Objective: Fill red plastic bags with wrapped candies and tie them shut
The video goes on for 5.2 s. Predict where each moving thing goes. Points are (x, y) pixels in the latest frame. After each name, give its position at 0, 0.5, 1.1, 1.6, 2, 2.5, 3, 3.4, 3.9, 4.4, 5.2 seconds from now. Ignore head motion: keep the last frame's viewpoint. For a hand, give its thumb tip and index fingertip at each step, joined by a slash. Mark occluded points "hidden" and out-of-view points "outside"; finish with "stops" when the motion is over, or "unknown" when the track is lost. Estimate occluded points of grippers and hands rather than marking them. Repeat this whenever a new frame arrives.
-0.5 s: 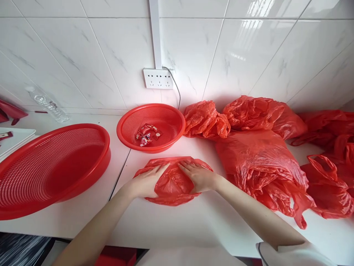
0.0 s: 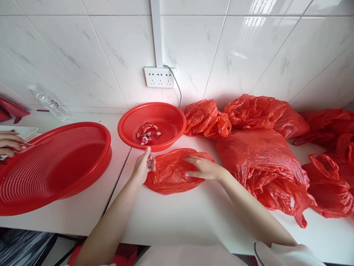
red plastic colander with sticker: (152, 126) (153, 124) (171, 115) (188, 120) (173, 117) (165, 114) (146, 113) (170, 111) (163, 109) (155, 109) (173, 113)
handful of red wrapped candies: (147, 135) (146, 129) (169, 138) (171, 142) (184, 134) (183, 134) (174, 153) stops
small round white-labelled candy: hidden hidden hidden hidden hidden hidden (163, 140) (166, 145) (170, 152) (176, 147) (180, 174)
small dark red wrapped candy: hidden hidden hidden hidden hidden hidden (156, 141) (166, 143) (162, 142) (159, 141) (169, 144)
square red candy packet with black lettering: hidden hidden hidden hidden hidden (166, 135) (155, 133) (169, 133) (164, 132) (159, 131) (170, 135)
small red wrapped candy: hidden hidden hidden hidden hidden hidden (167, 135) (170, 136) (173, 138) (169, 137) (179, 141)
red and gold candy packet: hidden hidden hidden hidden hidden hidden (172, 131) (184, 135) (180, 135) (176, 133) (186, 139)
left hand: (153, 150)/(155, 158) (151, 150)/(151, 146) (163, 159)/(163, 153) (170, 164)/(169, 157) (163, 157)/(163, 154) (157, 154)/(157, 150) (148, 150)/(147, 143) (161, 157)/(159, 151) (158, 155)/(155, 148) (154, 154)/(150, 147) (162, 158)/(160, 153)
right hand: (187, 177)/(182, 159) (182, 163)/(171, 152) (178, 149)/(175, 144) (177, 146)/(174, 138) (196, 128)/(184, 127) (185, 137)/(184, 130) (174, 177)/(164, 165) (176, 150)/(173, 141) (172, 160)/(168, 150) (180, 143)/(177, 144) (170, 155)/(166, 145)

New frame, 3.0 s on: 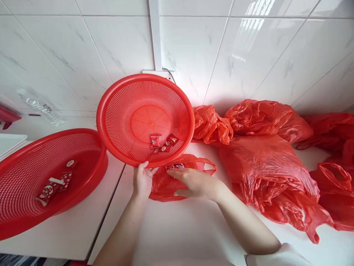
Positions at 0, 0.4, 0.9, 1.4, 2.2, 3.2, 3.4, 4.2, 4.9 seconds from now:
red plastic colander with sticker: (145, 120) (172, 118) (164, 117) (155, 116) (175, 120) (151, 116) (159, 117) (181, 123) (161, 117)
small round white-labelled candy: (164, 149) (167, 154) (171, 161) (178, 157) (183, 188) stops
small dark red wrapped candy: (157, 151) (167, 153) (163, 151) (160, 150) (170, 153) (174, 161) (176, 183) stops
square red candy packet with black lettering: (155, 140) (170, 141) (165, 140) (160, 139) (171, 142) (157, 139) (161, 140) (175, 162) (183, 148)
small red wrapped candy: (168, 143) (171, 145) (175, 146) (170, 145) (181, 149) (168, 144) (172, 146) (185, 152) (176, 148)
red and gold candy packet: (173, 139) (186, 143) (182, 143) (178, 140) (188, 146) (176, 141) (180, 144) (195, 152) (185, 146)
left hand: (148, 160)/(147, 153) (162, 168)/(160, 160) (158, 166)/(156, 158) (154, 164)/(150, 157) (163, 168)/(160, 162) (153, 162)/(146, 152) (157, 164)/(151, 154) (168, 170)/(164, 158) (158, 165)/(152, 155)
right hand: (177, 191)/(166, 177) (178, 159)/(174, 149) (174, 171)/(169, 159) (183, 154)/(179, 154) (171, 165)/(167, 153) (179, 162)/(172, 157) (180, 160)/(173, 159) (174, 170)/(167, 160) (187, 153)/(180, 143)

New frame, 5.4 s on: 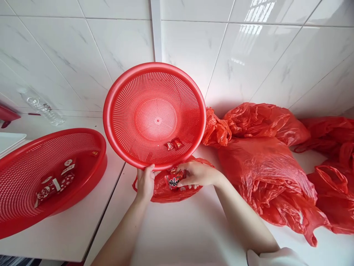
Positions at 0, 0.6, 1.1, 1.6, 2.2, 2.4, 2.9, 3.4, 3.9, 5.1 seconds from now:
red plastic colander with sticker: (155, 116) (174, 118) (149, 119) (150, 117) (162, 120) (154, 117) (130, 112) (135, 108) (204, 86) outside
square red candy packet with black lettering: (174, 181) (166, 182) (166, 182) (166, 182) (166, 182) (166, 182) (166, 182) (166, 182) (166, 182) hidden
small red wrapped candy: (169, 146) (178, 152) (181, 149) (182, 173) hidden hidden hidden hidden hidden hidden
red and gold candy packet: (177, 143) (186, 149) (175, 143) (173, 143) (173, 158) (178, 154) (175, 165) (186, 184) stops
left hand: (153, 163)/(146, 153) (159, 167)/(156, 157) (148, 161)/(144, 151) (148, 163)/(140, 152) (151, 165)/(146, 155) (147, 163)/(143, 154) (135, 160)/(126, 150) (137, 160)/(135, 150) (121, 176)/(117, 163) unknown
right hand: (180, 187)/(173, 178) (173, 168)/(170, 154) (183, 150)/(177, 144) (182, 156)/(178, 154) (178, 160)/(169, 155) (182, 153)/(176, 150) (178, 163)/(173, 160) (185, 160)/(183, 140) (224, 143)/(239, 131) (155, 223)/(161, 195)

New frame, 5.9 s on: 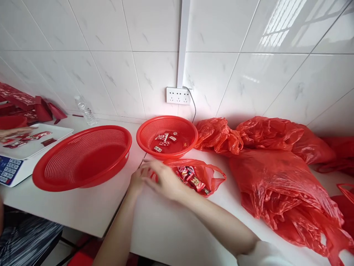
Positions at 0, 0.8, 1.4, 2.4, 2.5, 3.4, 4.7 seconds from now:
red plastic bag: (191, 178) (200, 161) (196, 186) (197, 180) (196, 179) (205, 179) outside
right hand: (144, 180)/(141, 167) (266, 126)/(262, 122) (229, 149)/(223, 145) (219, 151)/(218, 151) (227, 148)/(224, 149) (229, 156)/(228, 153) outside

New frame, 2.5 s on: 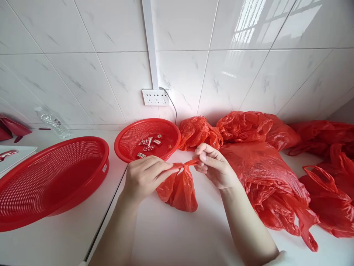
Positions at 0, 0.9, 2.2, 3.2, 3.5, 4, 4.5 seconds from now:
red plastic bag: (179, 188) (191, 185) outside hidden hidden hidden hidden
red plastic bag: hidden hidden hidden (203, 135) (200, 135) (222, 127) (176, 156)
left hand: (172, 169)/(171, 170) (159, 167)/(154, 172) (159, 165)/(158, 162) (175, 173)/(176, 172) (176, 175)/(178, 172) (170, 158)/(172, 152) (156, 150)/(155, 163)
right hand: (200, 155)/(199, 155) (207, 160)/(207, 156) outside (221, 125)/(221, 124) (199, 130)/(205, 124) (239, 127)/(239, 118) (194, 144)/(197, 139)

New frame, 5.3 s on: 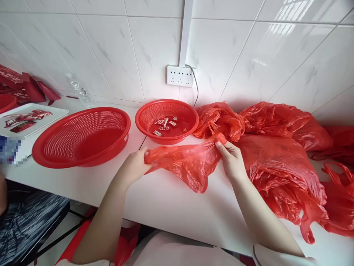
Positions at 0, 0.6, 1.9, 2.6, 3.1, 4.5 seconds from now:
red plastic colander: (167, 121) (167, 121) (167, 121) (167, 121) (167, 121) (183, 112)
red plastic bag: (188, 161) (195, 165) (188, 171) (181, 166) (183, 176) (179, 177)
red candy packet with white dots: (164, 129) (164, 129) (164, 129) (164, 129) (164, 129) (179, 145)
red and white candy packet: (160, 122) (160, 122) (160, 122) (160, 122) (160, 122) (183, 137)
left hand: (159, 163)/(156, 153) (187, 162)/(187, 166) (173, 179)/(175, 177) (165, 171)/(174, 155) (161, 134)/(159, 149) (168, 149)/(170, 146)
right hand: (214, 144)/(209, 144) (207, 152)/(200, 157) unknown

